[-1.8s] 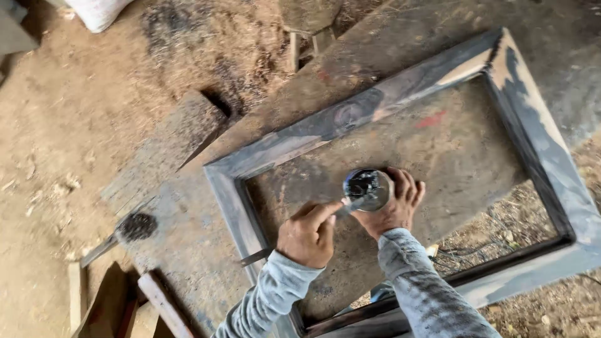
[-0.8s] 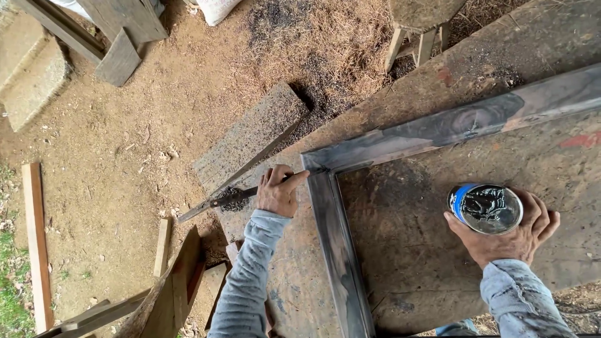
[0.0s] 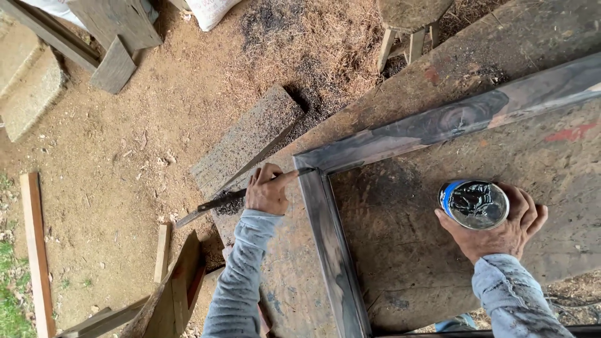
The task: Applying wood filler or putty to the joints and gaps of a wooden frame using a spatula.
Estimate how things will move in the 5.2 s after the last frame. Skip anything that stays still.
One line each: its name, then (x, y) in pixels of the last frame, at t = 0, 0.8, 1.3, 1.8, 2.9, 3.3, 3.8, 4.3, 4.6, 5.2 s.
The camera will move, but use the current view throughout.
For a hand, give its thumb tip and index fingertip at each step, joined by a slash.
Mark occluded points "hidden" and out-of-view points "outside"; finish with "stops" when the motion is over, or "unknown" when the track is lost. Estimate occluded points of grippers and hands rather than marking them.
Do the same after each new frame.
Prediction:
long thin metal spatula blade: (254, 190) (258, 185) (265, 199) (265, 175) (347, 224) (333, 208) (332, 207) (343, 224) (341, 224) (336, 225)
left hand: (282, 185)/(297, 175) (285, 181)/(300, 172) (290, 186)/(305, 174) (284, 177)/(305, 171) (340, 207)/(325, 191) (332, 203)/(319, 190) (333, 199)/(320, 187) (332, 201)/(319, 189) (318, 192)/(317, 194) (322, 200)/(313, 189)
right hand: (440, 217)/(490, 184) (437, 214)/(485, 181) (438, 212)/(478, 186) (437, 213)/(477, 186) (432, 208)/(482, 177) (433, 208)/(482, 176) (432, 210)/(478, 177) (430, 211)/(475, 177) (427, 212)/(475, 177) (425, 213)/(471, 178)

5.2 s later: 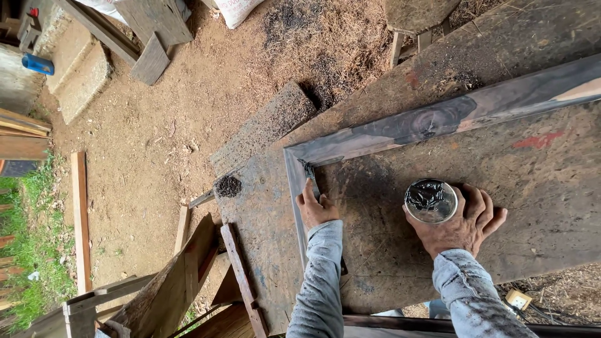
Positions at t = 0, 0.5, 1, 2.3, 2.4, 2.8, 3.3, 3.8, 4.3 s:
long thin metal spatula blade: (326, 218) (324, 217) (298, 212) (265, 194) (266, 194) (270, 195) (268, 197) (270, 198) (361, 202)
left hand: (315, 193)/(308, 182) (315, 202)/(306, 182) (298, 203)/(293, 178) (297, 180)/(298, 166) (298, 179)/(297, 166) (302, 174)/(297, 170) (298, 178)/(300, 163) (299, 175)/(295, 169) (377, 202)/(390, 193)

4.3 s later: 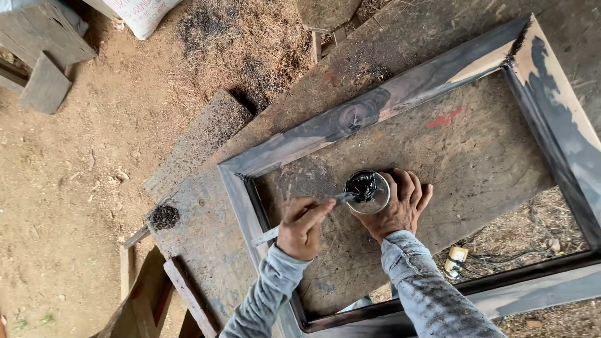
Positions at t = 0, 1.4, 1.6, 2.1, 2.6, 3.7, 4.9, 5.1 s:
long thin metal spatula blade: (302, 219) (289, 251) (296, 237) (298, 230) (300, 228) (301, 225) (293, 242) (321, 237)
left hand: (318, 213)/(326, 202) (280, 229)/(286, 236) (278, 217)/(281, 222) (280, 211)/(278, 214) (280, 209)/(278, 215) (281, 209)/(281, 217) (292, 225)/(297, 230) (333, 228)/(329, 232)
right hand: (352, 207)/(381, 172) (355, 211)/(391, 176) (356, 212)/(396, 176) (357, 213)/(395, 175) (357, 214)/(393, 179) (355, 216)/(394, 179) (352, 210)/(388, 174) (355, 210)/(386, 173)

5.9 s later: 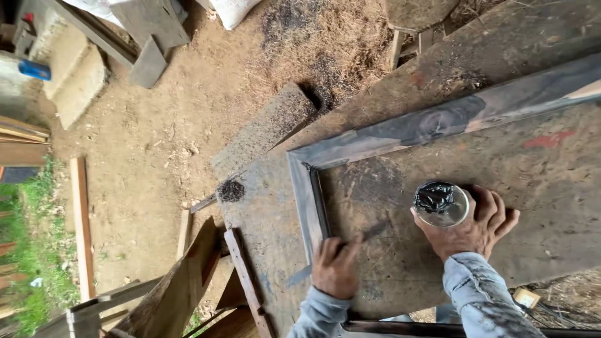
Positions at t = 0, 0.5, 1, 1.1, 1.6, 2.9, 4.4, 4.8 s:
long thin metal spatula blade: (338, 253) (268, 221) (270, 203) (271, 201) (279, 202) (325, 213) (319, 209) (322, 207)
left hand: (346, 248)/(354, 232) (282, 201)/(285, 189) (301, 188)/(302, 174) (301, 187)/(300, 176) (305, 187)/(300, 184) (327, 206)/(317, 194) (319, 203)/(312, 190) (324, 205)/(315, 189)

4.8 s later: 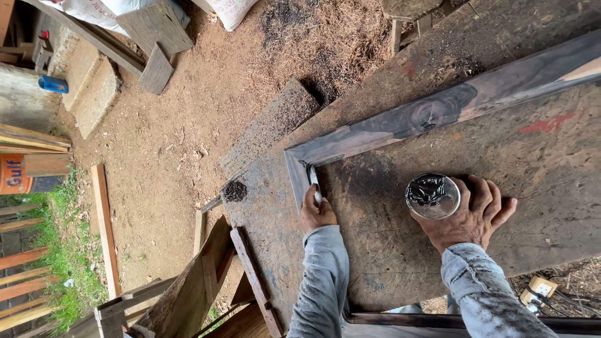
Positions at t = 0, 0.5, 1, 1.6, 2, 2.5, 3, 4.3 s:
long thin metal spatula blade: (319, 204) (324, 205) (329, 204) (331, 205) (277, 218) (322, 213) (322, 206) (326, 204)
left hand: (321, 201)/(312, 186) (321, 193)/(312, 185) (329, 197)/(318, 183) (324, 203)/(304, 189) (279, 209)/(273, 199) (323, 221)/(320, 192) (326, 205)/(319, 183) (332, 204)/(321, 182)

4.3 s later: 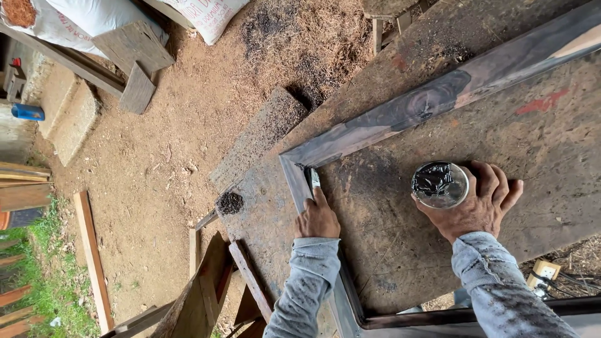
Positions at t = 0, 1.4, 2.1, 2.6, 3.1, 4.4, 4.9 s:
long thin metal spatula blade: (320, 211) (319, 213) (274, 220) (285, 215) (286, 215) (285, 213) (276, 211)
left hand: (326, 210)/(312, 188) (324, 213)/(312, 191) (281, 213)/(284, 193) (287, 216)/(293, 195) (287, 214)/(293, 195) (289, 213)/(290, 192) (278, 209)/(275, 186)

